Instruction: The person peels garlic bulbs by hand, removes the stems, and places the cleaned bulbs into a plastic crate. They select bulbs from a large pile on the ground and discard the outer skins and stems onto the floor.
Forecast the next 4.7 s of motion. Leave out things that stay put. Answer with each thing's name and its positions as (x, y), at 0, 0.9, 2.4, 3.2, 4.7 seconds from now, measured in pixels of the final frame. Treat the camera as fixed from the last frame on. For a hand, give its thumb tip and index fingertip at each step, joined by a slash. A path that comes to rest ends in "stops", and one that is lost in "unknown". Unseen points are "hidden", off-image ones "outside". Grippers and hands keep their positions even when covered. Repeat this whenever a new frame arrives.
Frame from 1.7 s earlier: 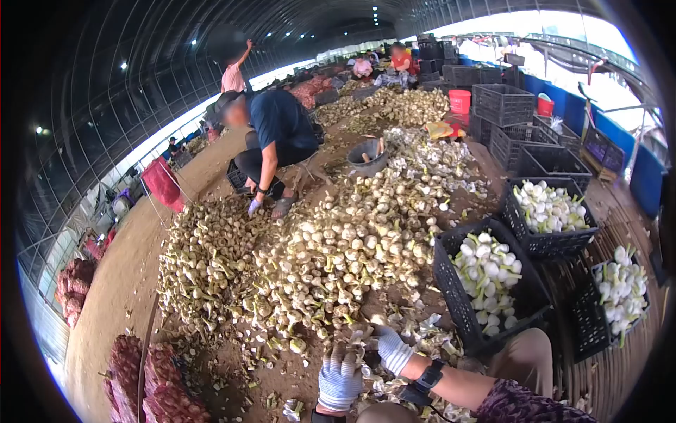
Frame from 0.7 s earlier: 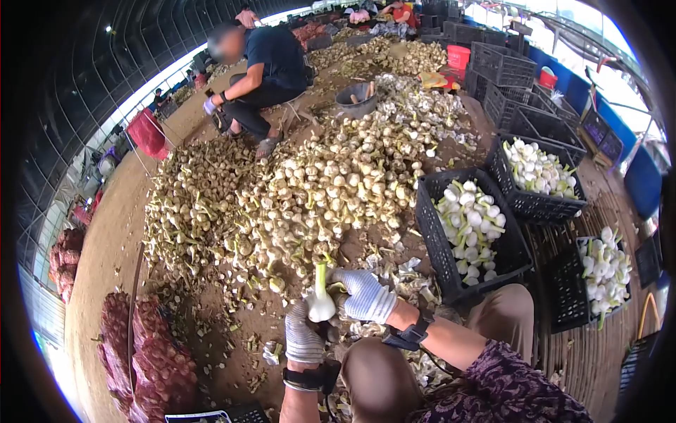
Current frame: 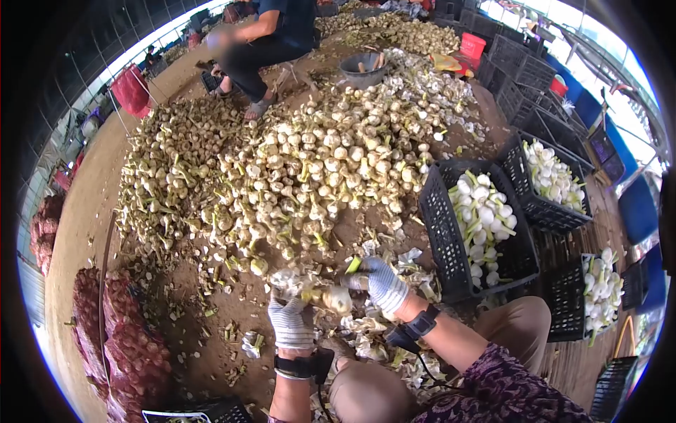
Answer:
garlic bulb with long green stem: (337, 298) (334, 280) (354, 286) (352, 297) hidden
left hand: (306, 294)/(291, 271) (328, 289)/(332, 294) (322, 318)/(319, 318) (319, 288)/(328, 295) (353, 318)/(336, 301)
right hand: (346, 279)/(343, 276) (342, 277)/(341, 273) (367, 275)/(361, 279) (360, 284)/(347, 287) (341, 297)/(339, 281)

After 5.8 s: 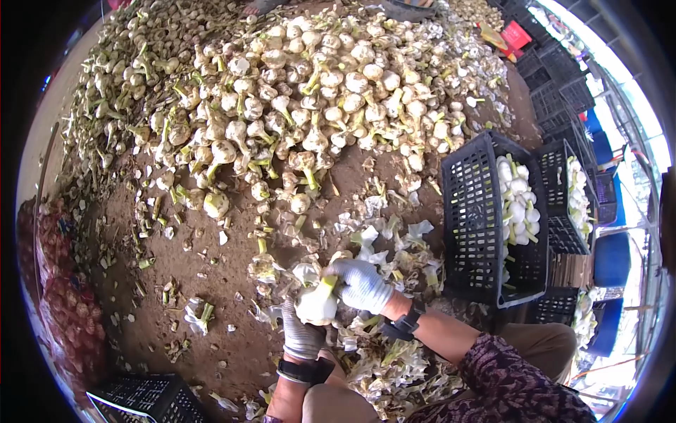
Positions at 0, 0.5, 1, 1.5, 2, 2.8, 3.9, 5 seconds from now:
large garlic bulb: (316, 305) (334, 308) (352, 269) (338, 266) (478, 261) hidden hidden hidden
garlic bulb with green stem: hidden hidden (428, 205) (428, 205) (428, 205) (380, 239) (319, 280) (335, 298)
left hand: (278, 292)/(311, 283) (304, 294)/(296, 274) (286, 333)/(285, 312) (335, 291)/(327, 296) (315, 315)/(304, 298) (353, 290)/(337, 261) (308, 285)/(311, 268) (299, 296)/(283, 277)
right hand: (334, 284)/(326, 275) (346, 281)/(337, 277) (371, 251)/(359, 254) (365, 256)/(356, 262) (484, 243)/(480, 236) (394, 228)/(382, 227) (337, 275)/(332, 247) (341, 271)/(336, 266)

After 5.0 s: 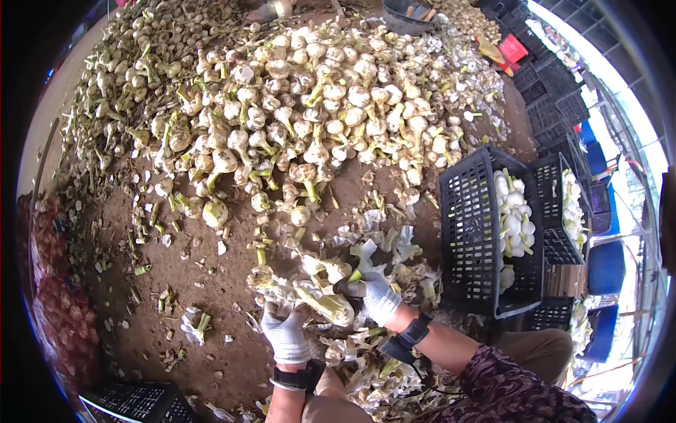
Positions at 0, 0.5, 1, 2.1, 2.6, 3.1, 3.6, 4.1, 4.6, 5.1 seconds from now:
garlic bulb with green stem: (336, 310) (349, 279) hidden hidden hidden hidden hidden hidden hidden hidden
round garlic bulb: (337, 272) (338, 273) (339, 274) (328, 313) (318, 308) (310, 320) (333, 309) (338, 284) (347, 290) (532, 223)
left hand: (301, 309)/(284, 289) (316, 344)/(314, 337) (358, 365)/(361, 357) (342, 321)/(321, 298) (303, 310)/(317, 299) (289, 308)/(321, 306) (298, 303)/(286, 294) (330, 322)/(325, 319) (289, 308)/(286, 315) (374, 357)/(374, 352)
right hand: (343, 284)/(337, 279) (373, 260)/(369, 267) (351, 273)/(341, 259) (335, 299)/(332, 278) (335, 303)/(324, 279) (332, 311)/(315, 291) (340, 289)/(337, 289) (356, 264)/(353, 264) (367, 271)/(358, 277) (438, 197)/(419, 197)

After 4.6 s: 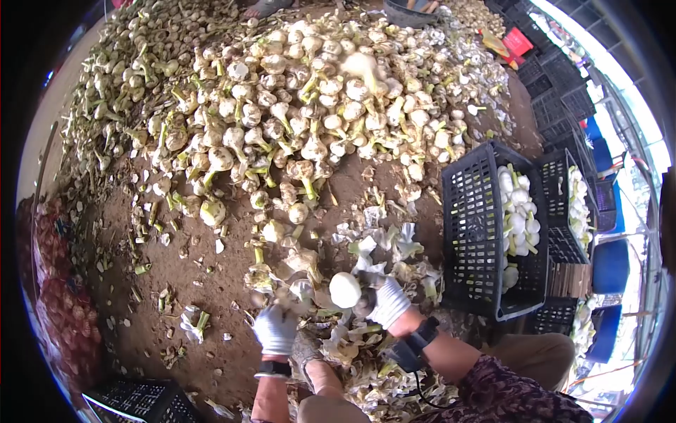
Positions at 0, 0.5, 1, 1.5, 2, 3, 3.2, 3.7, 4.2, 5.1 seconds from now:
round garlic bulb: (344, 290) (537, 225) hidden hidden hidden hidden hidden hidden hidden hidden
small garlic bulb with long stem: hidden hidden hidden (295, 293) (300, 299) (284, 303) (296, 302) (317, 274) (274, 327) (283, 328)
small garlic bulb: (272, 231) (272, 231) (272, 231) (272, 231) (272, 231) (272, 231) (272, 231) (272, 231) (270, 230) (289, 298)
left hand: (286, 308)/(283, 315) (372, 358)/(372, 352) (291, 301)/(286, 283) (305, 300)/(287, 278) (314, 310)/(295, 289) (262, 297)/(287, 295) (297, 300)/(291, 287) (270, 321)/(263, 309) (271, 311)/(277, 310) (298, 310)/(278, 287)
right hand: (364, 271)/(355, 277) (436, 196)/(417, 196) (307, 221)/(302, 211) (301, 276)/(303, 267) (313, 286)/(305, 269) (309, 290)/(300, 265) (310, 292)/(306, 287) (334, 258)/(334, 262) (269, 230)/(271, 218) (293, 283)/(287, 277)

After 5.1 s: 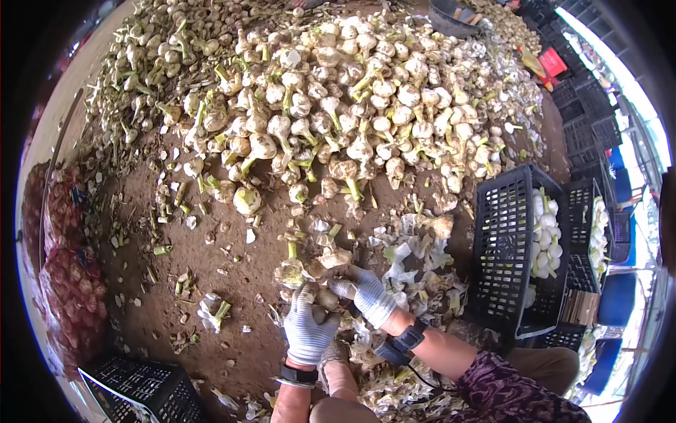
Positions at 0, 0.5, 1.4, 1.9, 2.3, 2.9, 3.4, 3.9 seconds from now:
small garlic bulb with long stem: (315, 329) (322, 330) (322, 343) (334, 338) (326, 334) (318, 336) (400, 311) hidden
small garlic bulb: (326, 299) (323, 301) (333, 319) (339, 304) (351, 311) (351, 292) (384, 288) hidden
left hand: (333, 312)/(317, 287) (324, 316)/(320, 297) (320, 327)/(327, 312) (335, 312)/(331, 300) (323, 313)/(326, 311) (300, 303)/(305, 304) (342, 294)/(338, 290) (392, 357)/(387, 354)
right hand: (333, 284)/(327, 277) (343, 292)/(333, 272) (352, 308)/(330, 298) (355, 299)/(347, 288) (357, 293)/(351, 289) (370, 281)/(365, 278) (412, 304)/(401, 295) (478, 230)/(481, 212)

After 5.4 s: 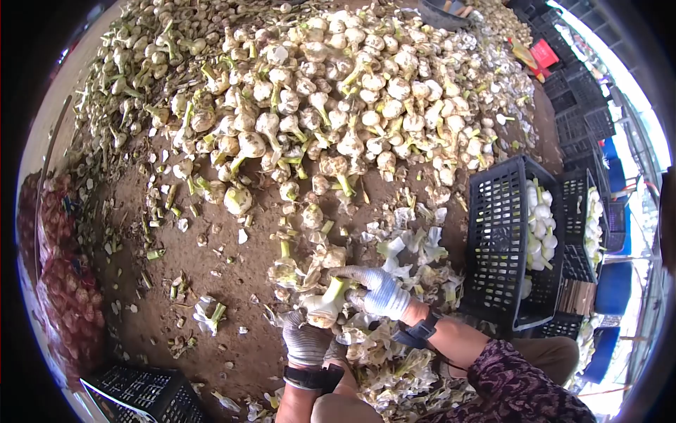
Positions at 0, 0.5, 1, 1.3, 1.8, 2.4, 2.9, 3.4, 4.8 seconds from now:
brown-skinned garlic bulb: (322, 311) (326, 316) (330, 319) (339, 283) (326, 299) (305, 314) hidden hidden (328, 348)
small garlic bulb with thin stem: (313, 217) (313, 217) (313, 217) (313, 217) (313, 217) (302, 256) (316, 291) (323, 301) (328, 319)
left hand: (297, 310)/(320, 293) (299, 301)/(332, 301) (308, 308)/(305, 292) (346, 319)/(347, 317) (301, 313)/(299, 297) (306, 291)/(297, 270) (329, 302)/(308, 281) (333, 310)/(318, 291) (325, 327)/(327, 311)
right hand: (349, 294)/(333, 272) (338, 293)/(321, 276) (343, 306)/(336, 294) (355, 270)/(353, 267) (349, 283)/(342, 283) (322, 241)/(316, 240) (324, 276)/(320, 260) (328, 289)/(320, 272) (341, 305)/(331, 298)

